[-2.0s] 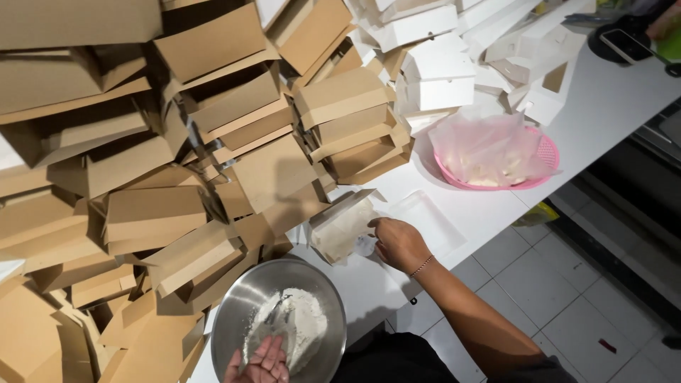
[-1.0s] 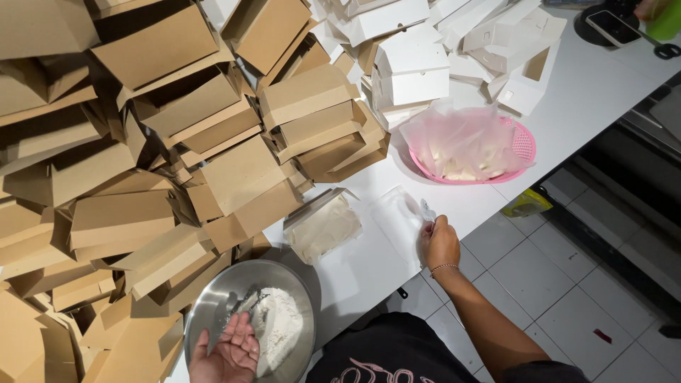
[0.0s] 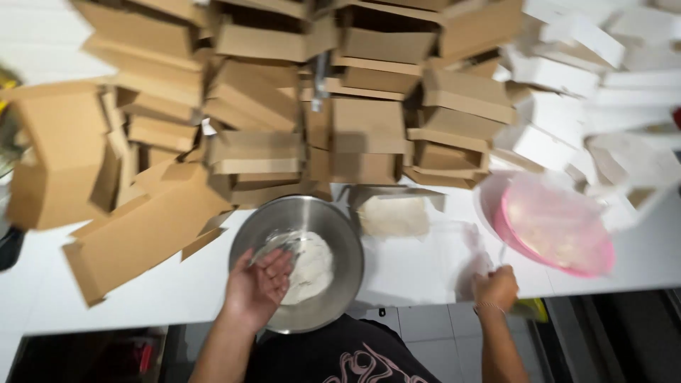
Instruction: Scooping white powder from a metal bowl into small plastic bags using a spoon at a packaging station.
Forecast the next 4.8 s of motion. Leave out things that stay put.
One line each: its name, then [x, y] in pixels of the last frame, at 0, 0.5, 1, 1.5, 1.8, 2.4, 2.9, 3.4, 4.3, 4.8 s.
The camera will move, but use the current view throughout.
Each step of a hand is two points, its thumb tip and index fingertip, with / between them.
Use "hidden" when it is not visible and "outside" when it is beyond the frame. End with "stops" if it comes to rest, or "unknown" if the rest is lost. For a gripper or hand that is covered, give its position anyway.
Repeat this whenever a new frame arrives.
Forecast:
metal spoon: [501, 259] [504, 254] [506, 249] [523, 264] [521, 317] [445, 317] [429, 276] [621, 379] outside [497, 308]
small clear plastic bag: hidden hidden hidden hidden [440, 255] [353, 275] [344, 292] [493, 336] [562, 365] [393, 290]
bunch of clear plastic bags: [460, 253] [460, 251] [461, 250] [463, 247] [442, 251] [352, 275] [341, 297] [426, 301] [468, 249] [457, 252]
left hand: [254, 250]/[279, 253] [252, 245]/[281, 251] [244, 250]/[270, 262] [264, 248]/[283, 262] [335, 273]/[348, 271] [353, 280]/[343, 271] [352, 283]/[335, 273] [435, 276]/[421, 282] [504, 277]/[485, 239] [379, 284]/[371, 264]
right hand: [479, 277]/[492, 276] [447, 237]/[463, 238] [481, 268]/[488, 272] [487, 271]/[491, 279] [464, 298]/[481, 327] [384, 305]/[419, 291] [370, 273]/[401, 293] [529, 343]/[570, 381] [585, 382]/outside [434, 315]/[456, 335]

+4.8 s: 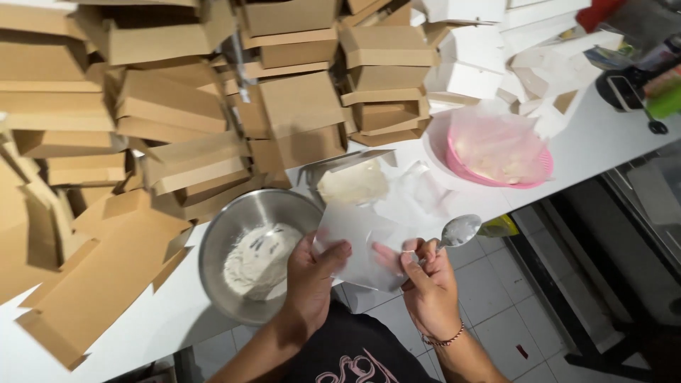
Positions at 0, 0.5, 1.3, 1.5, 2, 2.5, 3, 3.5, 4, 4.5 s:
metal spoon: [455, 233] [298, 252] [294, 240] [293, 253] [264, 261] [282, 247] [287, 241] [277, 244] [270, 254] [304, 245]
small clear plastic bag: [362, 247] [208, 267] [140, 281] [139, 288] [156, 277] [227, 248] [251, 233] [253, 237] [265, 251] [267, 255]
left hand: [348, 246]/[337, 230] [197, 268]/[204, 260] [133, 286]/[137, 280] [137, 288]/[138, 279] [149, 268]/[152, 261] [216, 234]/[217, 232] [247, 227]/[245, 227] [240, 238]/[250, 227] [246, 244]/[267, 235] [243, 257]/[273, 247]
right hand: [404, 257]/[427, 268] [243, 278]/[274, 285] [309, 245]/[309, 241] [308, 265]/[312, 266] [275, 264]/[271, 262] [302, 248]/[298, 244] [307, 243]/[300, 237] [302, 247]/[295, 242] [296, 250]/[290, 248] [309, 274]/[326, 257]

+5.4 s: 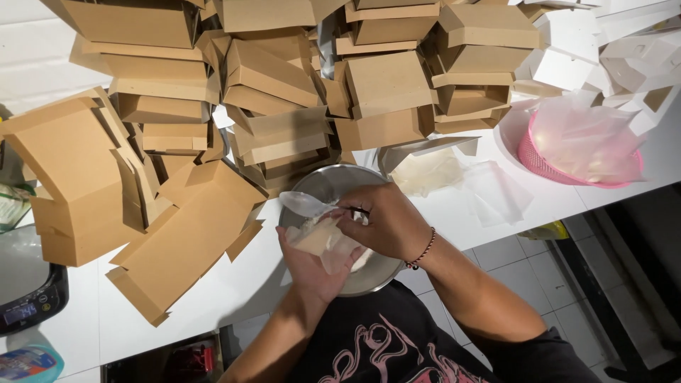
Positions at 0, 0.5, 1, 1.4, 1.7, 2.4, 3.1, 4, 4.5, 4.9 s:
metal spoon: [310, 205] [369, 210] [350, 234] [371, 239] [345, 231] [358, 239] [457, 137] [526, 188] [530, 181] [530, 187]
small clear plastic bag: [322, 240] [292, 244] [287, 235] [306, 229] [326, 234] [340, 247] [429, 171] [437, 166] stops
left hand: [278, 220]/[329, 206] [246, 227]/[287, 219] [233, 223]/[278, 213] [248, 215]/[292, 206] [280, 216]/[323, 209] [317, 229]/[352, 221] [417, 158]/[437, 166] [410, 185]/[403, 176] [346, 206]/[346, 199] [365, 205]/[365, 201]
right hand: [343, 218]/[339, 216] [403, 211]/[392, 211] [365, 240]/[362, 243] [407, 238]/[399, 233] [381, 231]/[380, 238] [368, 262]/[384, 242] [464, 157]/[470, 162] [508, 205]/[537, 191] [519, 201]/[528, 203] [523, 199]/[531, 208]

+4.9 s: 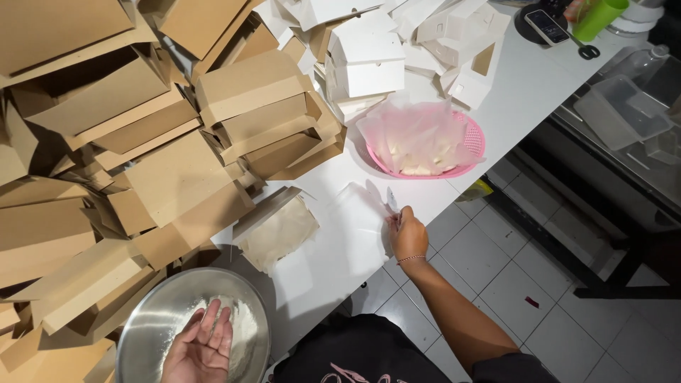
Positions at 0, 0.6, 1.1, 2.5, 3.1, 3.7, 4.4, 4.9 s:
metal spoon: [393, 203] [421, 220] [359, 291] outside [231, 334] [199, 334] [199, 368] [187, 380]
small clear plastic bag: [367, 211] [343, 229] [271, 311] outside outside outside outside outside
left hand: [198, 323]/[202, 314] [292, 307]/[294, 294] [252, 328]/[252, 335] outside outside outside outside outside
right hand: [391, 217]/[401, 225] [369, 247]/[403, 251] [304, 330]/[324, 302] outside/[151, 382] [252, 336]/[245, 324] [227, 337]/[209, 331] [215, 379]/outside [202, 378]/[200, 377]

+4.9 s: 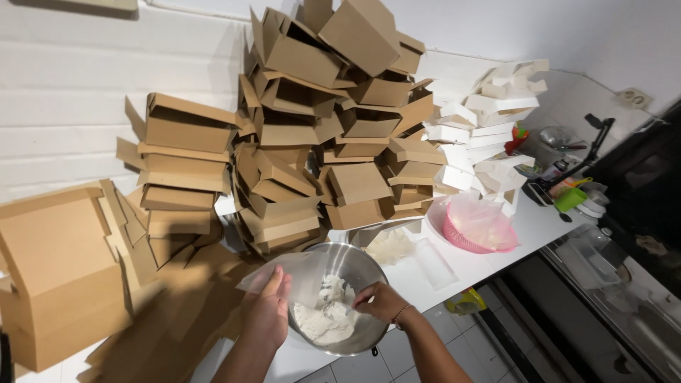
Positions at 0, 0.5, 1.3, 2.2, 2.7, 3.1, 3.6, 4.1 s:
metal spoon: [343, 309] [382, 275] [382, 262] [355, 272] [372, 253] [366, 255] [371, 244] [374, 241]
small clear plastic bag: [285, 277] [323, 270] [357, 257] [346, 280] [358, 301] [355, 292] [363, 292] [330, 301]
left hand: [280, 268]/[274, 266] [316, 256]/[307, 262] [344, 256]/[347, 249] [326, 265]/[352, 258] [336, 287]/[361, 283] [325, 297]/[341, 314] [334, 282]/[355, 289] [321, 278]/[334, 283]
right hand: [358, 308]/[352, 309] [406, 276]/[398, 272] [402, 258]/[396, 256] [383, 265]/[374, 265] [371, 290]/[372, 286] [370, 272]/[371, 275] [376, 271]/[375, 272] [394, 244]/[383, 245]

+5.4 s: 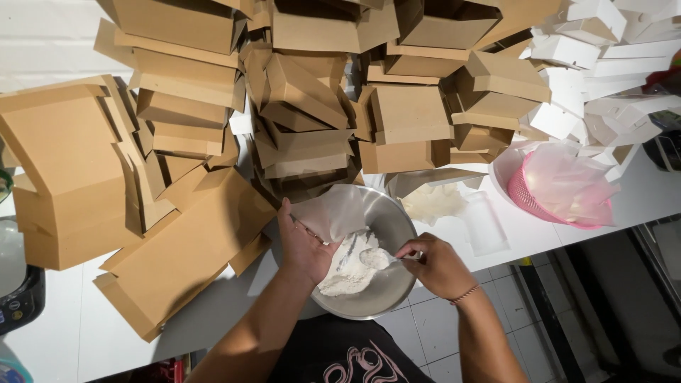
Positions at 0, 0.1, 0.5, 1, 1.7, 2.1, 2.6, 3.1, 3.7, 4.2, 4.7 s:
metal spoon: [380, 259] [398, 252] [393, 215] [432, 208] [459, 235] [528, 187] [456, 189] [519, 216] [534, 222] [602, 224] [503, 268]
small clear plastic bag: [330, 215] [336, 216] [358, 222] [363, 229] [409, 256] [465, 200] [425, 203] [434, 201] stops
small clear plastic bag: hidden hidden hidden hidden hidden hidden [530, 211] [530, 211] [535, 215] [571, 212] [444, 269]
left hand: [284, 200]/[311, 206] [293, 196]/[318, 202] [321, 203]/[344, 210] [333, 214]/[362, 218] [362, 242]/[377, 247] [377, 239]/[385, 237] [336, 259]/[342, 258] [340, 238]/[349, 236] [336, 237]/[343, 237] [393, 244]/[391, 240] [421, 264]/[402, 237]
right hand: [408, 261]/[397, 257] [430, 257]/[419, 251] [431, 224]/[420, 220] [382, 251]/[426, 243] [438, 259]/[457, 263] [523, 209]/[529, 213] [466, 198]/[461, 184] [495, 234]/[521, 231] [515, 239]/[523, 241] [541, 229]/[573, 247] [437, 285]/[476, 301]

